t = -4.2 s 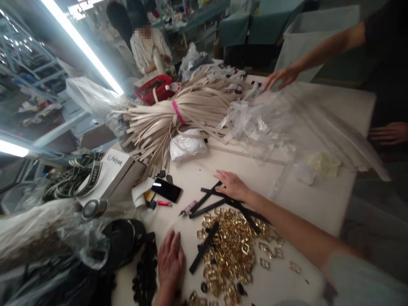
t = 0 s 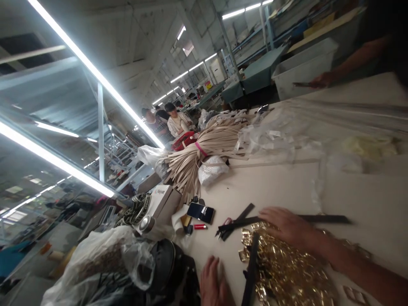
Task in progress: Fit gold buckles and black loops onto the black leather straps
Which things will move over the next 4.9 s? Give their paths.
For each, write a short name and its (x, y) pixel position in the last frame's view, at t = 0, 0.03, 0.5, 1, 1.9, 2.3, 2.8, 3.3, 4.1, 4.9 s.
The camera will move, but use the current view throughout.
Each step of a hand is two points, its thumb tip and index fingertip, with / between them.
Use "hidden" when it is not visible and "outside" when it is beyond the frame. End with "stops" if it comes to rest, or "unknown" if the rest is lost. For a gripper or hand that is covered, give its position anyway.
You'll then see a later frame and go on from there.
bunch of black leather straps: (298, 218) (300, 219) (274, 233) (279, 239) (291, 254) (284, 238) (237, 233) (235, 238) outside (250, 261)
black leather strap: (251, 270) (251, 270) (251, 270) (251, 270) (251, 270) (251, 270) (251, 270) (251, 270) (246, 301) hidden
right hand: (267, 233)/(259, 220) (267, 233)/(260, 221) (269, 221)/(262, 215) unknown

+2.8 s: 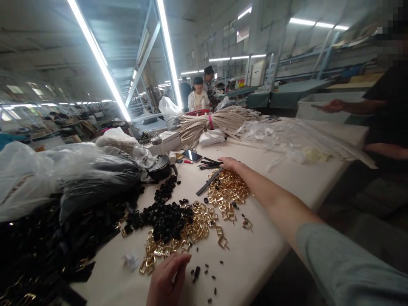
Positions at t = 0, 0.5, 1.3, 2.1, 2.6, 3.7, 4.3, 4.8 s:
bunch of black leather straps: (215, 163) (212, 166) (198, 187) (220, 156) (275, 178) (224, 167) (211, 195) (212, 194)
black leather strap: (208, 182) (208, 182) (202, 192) hidden hidden hidden hidden hidden
right hand: (218, 165)/(219, 162) (217, 169)/(218, 165) (207, 189)/(204, 187) (227, 161)/(224, 157) (272, 184)/(276, 181) (231, 169)/(228, 168) (210, 192)/(209, 189) (211, 183)/(209, 186)

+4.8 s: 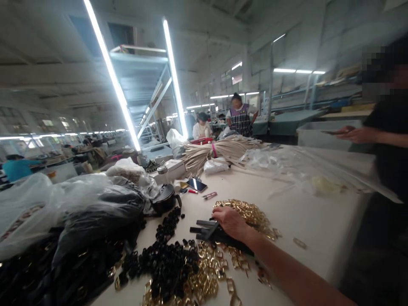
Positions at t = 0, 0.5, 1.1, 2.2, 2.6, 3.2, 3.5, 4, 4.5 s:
black leather strap: hidden hidden hidden (193, 280) (193, 278) (190, 276) (190, 281) (191, 264) (199, 241)
small black loop: hidden hidden hidden (185, 286) (184, 285) (176, 285) (180, 285) hidden hidden
right hand: (217, 219)/(215, 223) (194, 256)/(203, 258) (190, 281)/(196, 285) (188, 286)/(191, 287) (190, 281)/(193, 282) (190, 285)/(188, 282) (184, 288)/(182, 283) (190, 268)/(195, 272) (198, 241)/(200, 242)

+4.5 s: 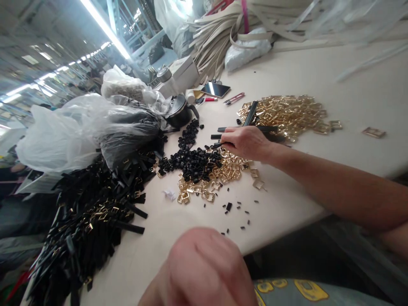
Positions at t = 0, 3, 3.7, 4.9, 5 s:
black leather strap: (223, 144) (217, 180) (216, 168) (218, 163) (219, 163)
right hand: (222, 144)/(224, 146) (212, 184)/(212, 174) (213, 169)/(215, 168) (214, 164)/(216, 163) (214, 165)/(215, 164)

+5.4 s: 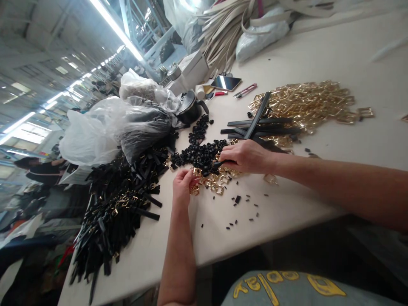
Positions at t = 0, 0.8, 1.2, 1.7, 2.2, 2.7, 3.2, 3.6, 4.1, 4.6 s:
black leather strap: (226, 162) (225, 165) (226, 161) (227, 163) (226, 165) (225, 171) (225, 166) (219, 170) (221, 169) (216, 168)
gold buckle: (195, 173) (196, 172) (205, 167) (211, 166) (216, 168) (217, 168) (208, 169) (216, 171) (216, 171) (219, 165)
left hand: (193, 170)/(190, 174) (195, 172)/(193, 167) (208, 172)/(199, 164) (210, 167)/(206, 167) (211, 168)/(210, 164) (216, 168)/(210, 169) (208, 171)/(203, 171) (215, 174)/(211, 173) (216, 172)/(214, 170) (213, 175)/(215, 167)
right hand: (222, 162)/(223, 162) (221, 166)/(220, 166) (221, 162)/(221, 161) (219, 166)/(218, 164) (220, 167)/(219, 167) (219, 167)/(224, 167) (228, 168)/(226, 169) (227, 170)/(227, 175) (222, 171)/(226, 174) (222, 167)/(231, 168)

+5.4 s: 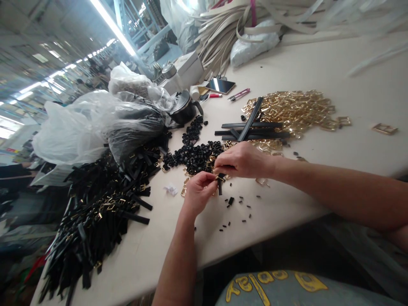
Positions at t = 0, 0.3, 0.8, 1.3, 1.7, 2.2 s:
black leather strap: (220, 178) (202, 168) (203, 151) (203, 144) (204, 146) (203, 153)
gold buckle: (220, 176) (202, 170) (208, 163) (215, 153) hidden hidden
small black loop: hidden hidden hidden hidden (191, 164) (199, 169)
left hand: (220, 181)/(217, 182) (203, 171)/(202, 170) (215, 170)/(214, 169) (176, 169)/(176, 169) (192, 166)/(196, 164) (199, 168)/(193, 171)
right hand: (216, 167)/(218, 168) (215, 167)/(216, 164) (210, 167)/(205, 168) (213, 160)/(216, 161) (214, 160)/(218, 163) (213, 165)/(217, 168)

